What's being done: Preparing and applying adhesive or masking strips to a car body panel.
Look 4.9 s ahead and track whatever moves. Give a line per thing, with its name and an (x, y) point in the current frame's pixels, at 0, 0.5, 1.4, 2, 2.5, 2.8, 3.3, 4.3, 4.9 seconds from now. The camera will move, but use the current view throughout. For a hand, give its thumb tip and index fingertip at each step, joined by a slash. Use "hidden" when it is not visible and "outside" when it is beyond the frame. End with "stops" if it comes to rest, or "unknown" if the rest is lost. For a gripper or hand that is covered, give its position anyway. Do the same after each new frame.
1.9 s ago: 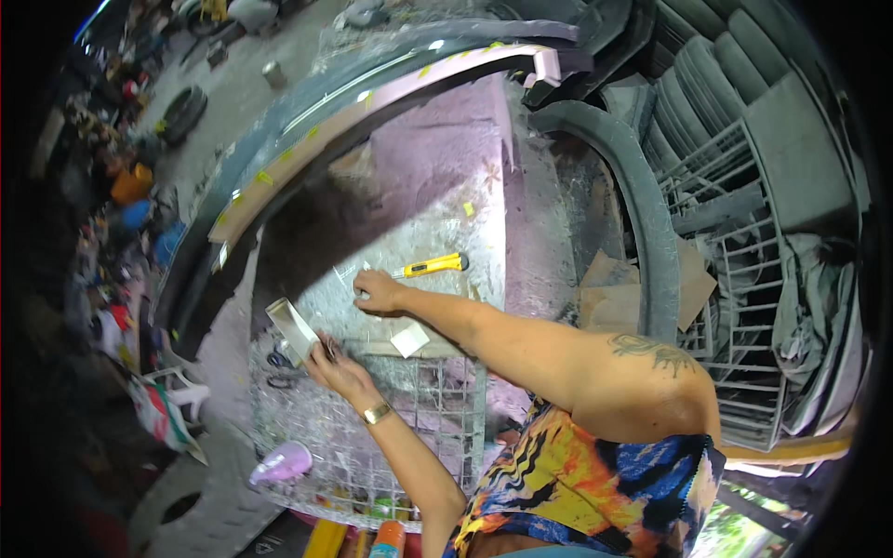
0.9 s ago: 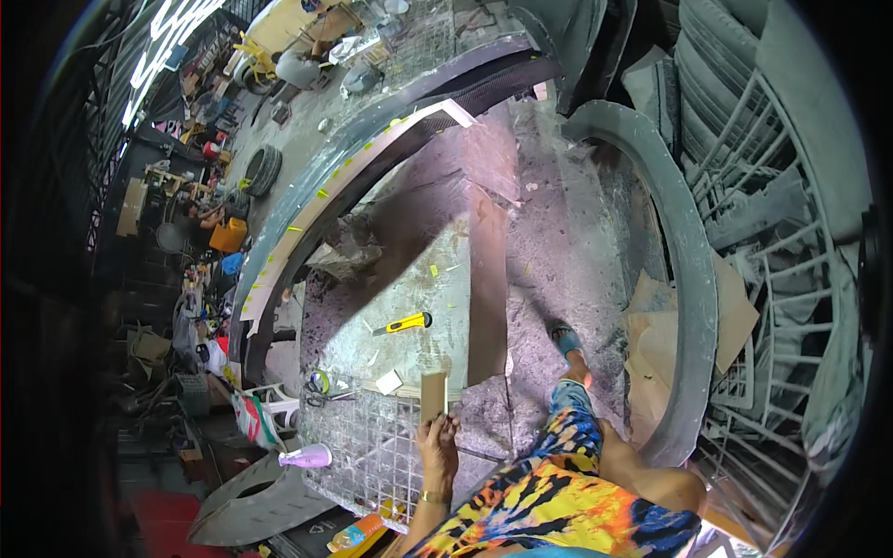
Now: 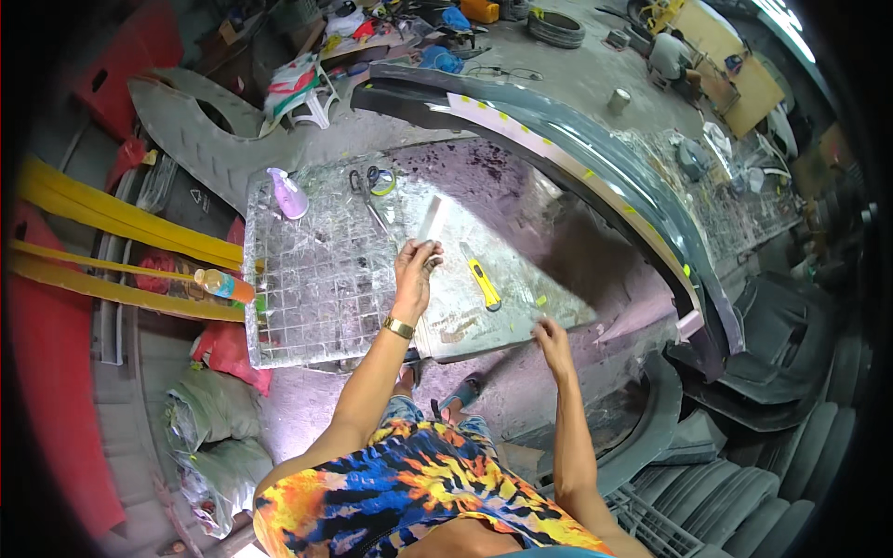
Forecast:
folded white and brown cardboard strip: (431, 223) (411, 187) (439, 134) (448, 134) (449, 134) (457, 136) (449, 133) (451, 133) (457, 132)
left hand: (427, 244)/(429, 242) (412, 204)/(413, 201) (438, 148)/(438, 144) (444, 146)/(440, 143) (445, 147)/(440, 142) (448, 149)/(445, 147) (444, 147)/(439, 145) (444, 145)/(441, 144) (447, 146)/(446, 144)
right hand: (532, 329)/(529, 324) (414, 194)/(417, 194) (467, 207)/(470, 210) (466, 230)/(473, 222) stops

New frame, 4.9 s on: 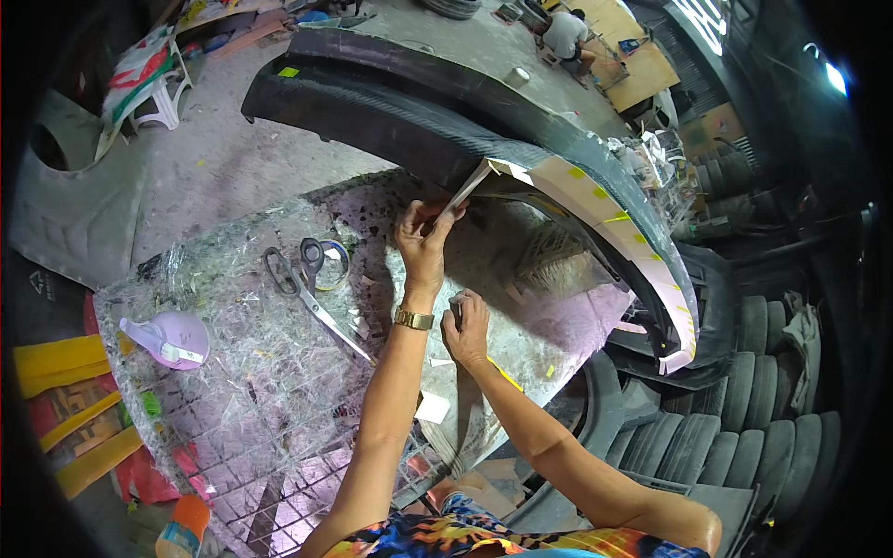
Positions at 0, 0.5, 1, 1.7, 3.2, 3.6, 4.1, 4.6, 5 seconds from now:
left hand: (449, 210)/(446, 206) (452, 211)/(449, 210) (453, 208)/(448, 206) (457, 210)/(454, 201) (464, 197)/(463, 187) (467, 204)/(465, 187) (457, 255)/(451, 236) (543, 433)/(532, 407) (609, 456)/(617, 424)
right hand: (450, 313)/(456, 299) (451, 314)/(457, 300) (464, 305)/(464, 302) (495, 170)/(483, 209) (494, 171)/(482, 204) (514, 333)/(510, 357) (499, 427)/(497, 437) (569, 401)/(561, 368) (586, 420)/(556, 398)

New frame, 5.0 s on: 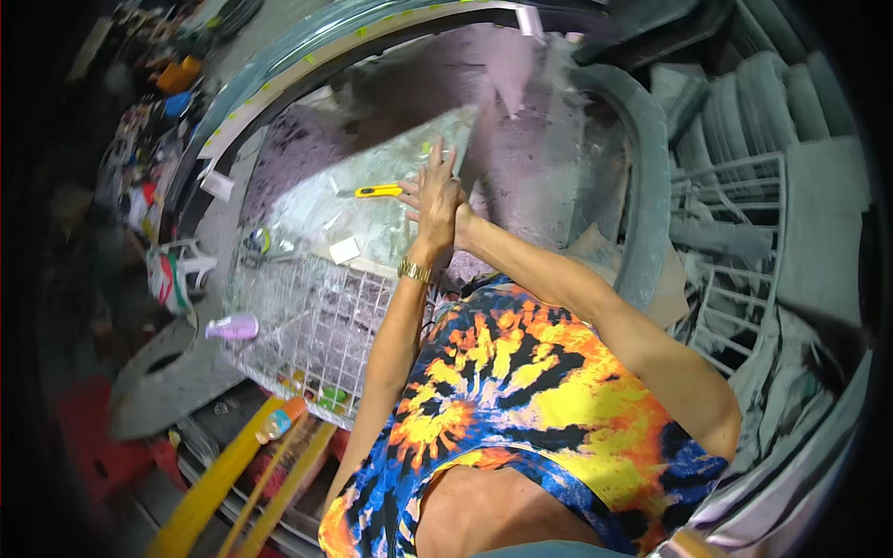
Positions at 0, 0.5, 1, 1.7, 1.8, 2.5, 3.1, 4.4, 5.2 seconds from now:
plastic bottle of orange adhesive with blue label: (279, 420) (279, 420) (279, 420) (279, 420) (279, 420) (279, 420) (279, 420) (279, 420) (251, 413)
pale yellow bottle cap: (262, 435) (262, 435) (262, 435) (262, 435) (262, 435) (262, 435) (262, 435) (262, 435) (237, 414)
left hand: (451, 187)/(448, 151) (328, 214)/(337, 222) (256, 181)/(241, 192) (231, 209)/(223, 210) (241, 218)/(238, 221) (369, 316)/(374, 317) (366, 403)/(369, 400) (274, 402)/(269, 397) (268, 419)/(245, 396)
right hand: (449, 166)/(415, 170) (422, 255)/(419, 259) (423, 226)/(428, 228) (388, 236)/(397, 232) (389, 235)/(399, 232) (355, 256)/(355, 254) (369, 295)/(367, 295) (311, 420)/(307, 387) (254, 419)/(252, 398)

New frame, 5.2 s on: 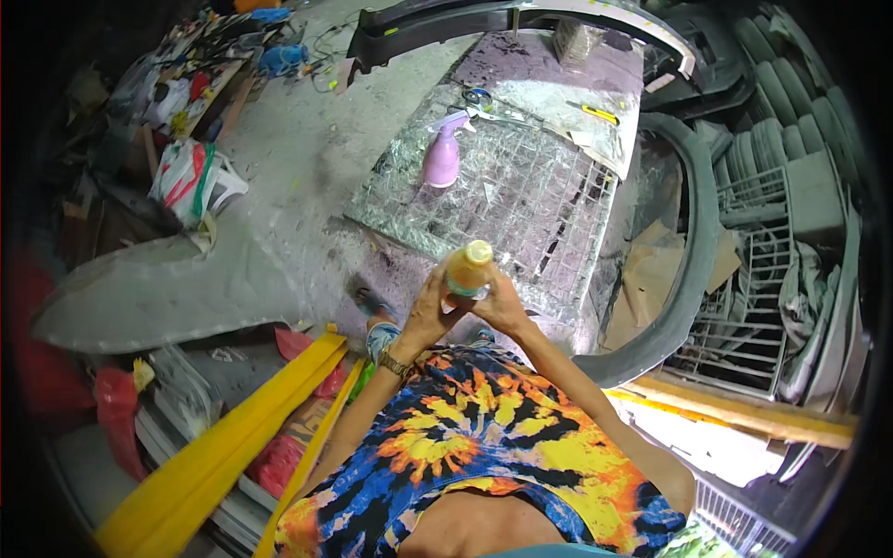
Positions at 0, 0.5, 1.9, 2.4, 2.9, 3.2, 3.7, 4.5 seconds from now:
plastic bottle of orange adhesive with blue label: (467, 276) (284, 186) (383, 70) (367, 57) (364, 52) (388, 55) (400, 14) outside
pale yellow bottle cap: (479, 252) (279, 158) (409, 48) (380, 21) (517, 121) (518, 120) (507, 74) (507, 74)
left hand: (466, 305)/(449, 256) (309, 219)/(295, 186) (364, 94)/(400, 71) (345, 80)/(384, 64) (344, 78)/(371, 57) (368, 77)/(396, 56) (374, 27)/(420, 5) outside
right hand: (452, 299)/(464, 257) (285, 215)/(301, 170) (408, 61)/(425, 61) (376, 28)/(391, 29) (513, 110)/(522, 115) (518, 118)/(528, 120) (423, 50)/(441, 34) (413, 32)/(440, 13)

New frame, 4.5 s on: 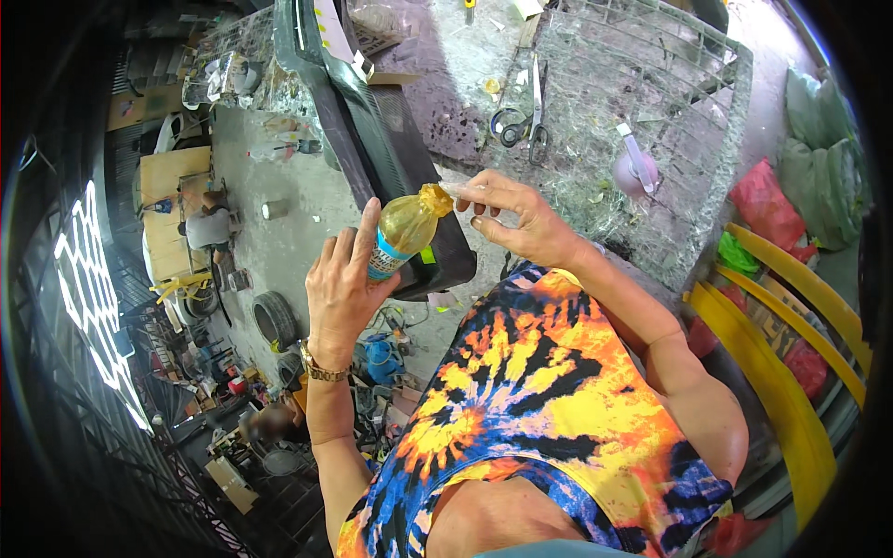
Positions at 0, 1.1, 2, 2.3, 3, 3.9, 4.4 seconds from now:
plastic bottle of orange adhesive with blue label: (400, 233) (374, 231) (365, 231) (365, 227) (438, 30) (474, 29) (474, 29)
small white paper piece: hidden hidden hidden hidden hidden (481, 98) (336, 96)
left hand: (391, 275)/(376, 199) (355, 281)/(350, 194) (348, 283)/(330, 197) (361, 268)/(329, 196) (472, 28)/(424, 16) (485, 89)/(462, 72) (325, 86)/(322, 104)
right hand: (480, 225)/(446, 187) (458, 237)/(424, 191) (451, 235)/(412, 185) (445, 234)/(409, 184) (537, 226)/(535, 203) (534, 198)/(532, 175) (422, 147)/(414, 124)

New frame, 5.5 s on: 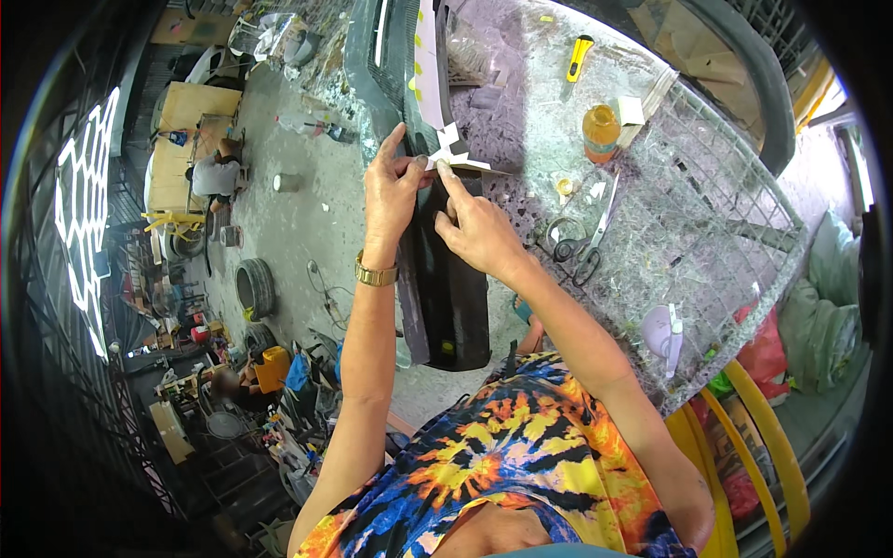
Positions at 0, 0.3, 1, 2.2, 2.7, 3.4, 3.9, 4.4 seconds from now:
plastic bottle of orange adhesive with blue label: (600, 134) (600, 134) (600, 134) (600, 134) (600, 134) (592, 118) (561, 282) (423, 426)
pale yellow bottle cap: (565, 187) (565, 187) (565, 187) (565, 187) (557, 183) (552, 332) (424, 417) (388, 426)
left hand: (424, 158)/(403, 128) (421, 157)/(392, 125) (400, 132)/(383, 120) (551, 250)/(552, 229) (565, 193)/(553, 171) (563, 341)/(554, 321) (434, 423)/(411, 415) (388, 433)/(376, 422)
right hand: (444, 215)/(451, 160) (441, 220)/(448, 160) (436, 221)/(439, 166) (579, 296)/(594, 271) (583, 301)/(600, 275) (573, 127)/(629, 99) (541, 300)/(593, 208) (451, 434)/(399, 384)

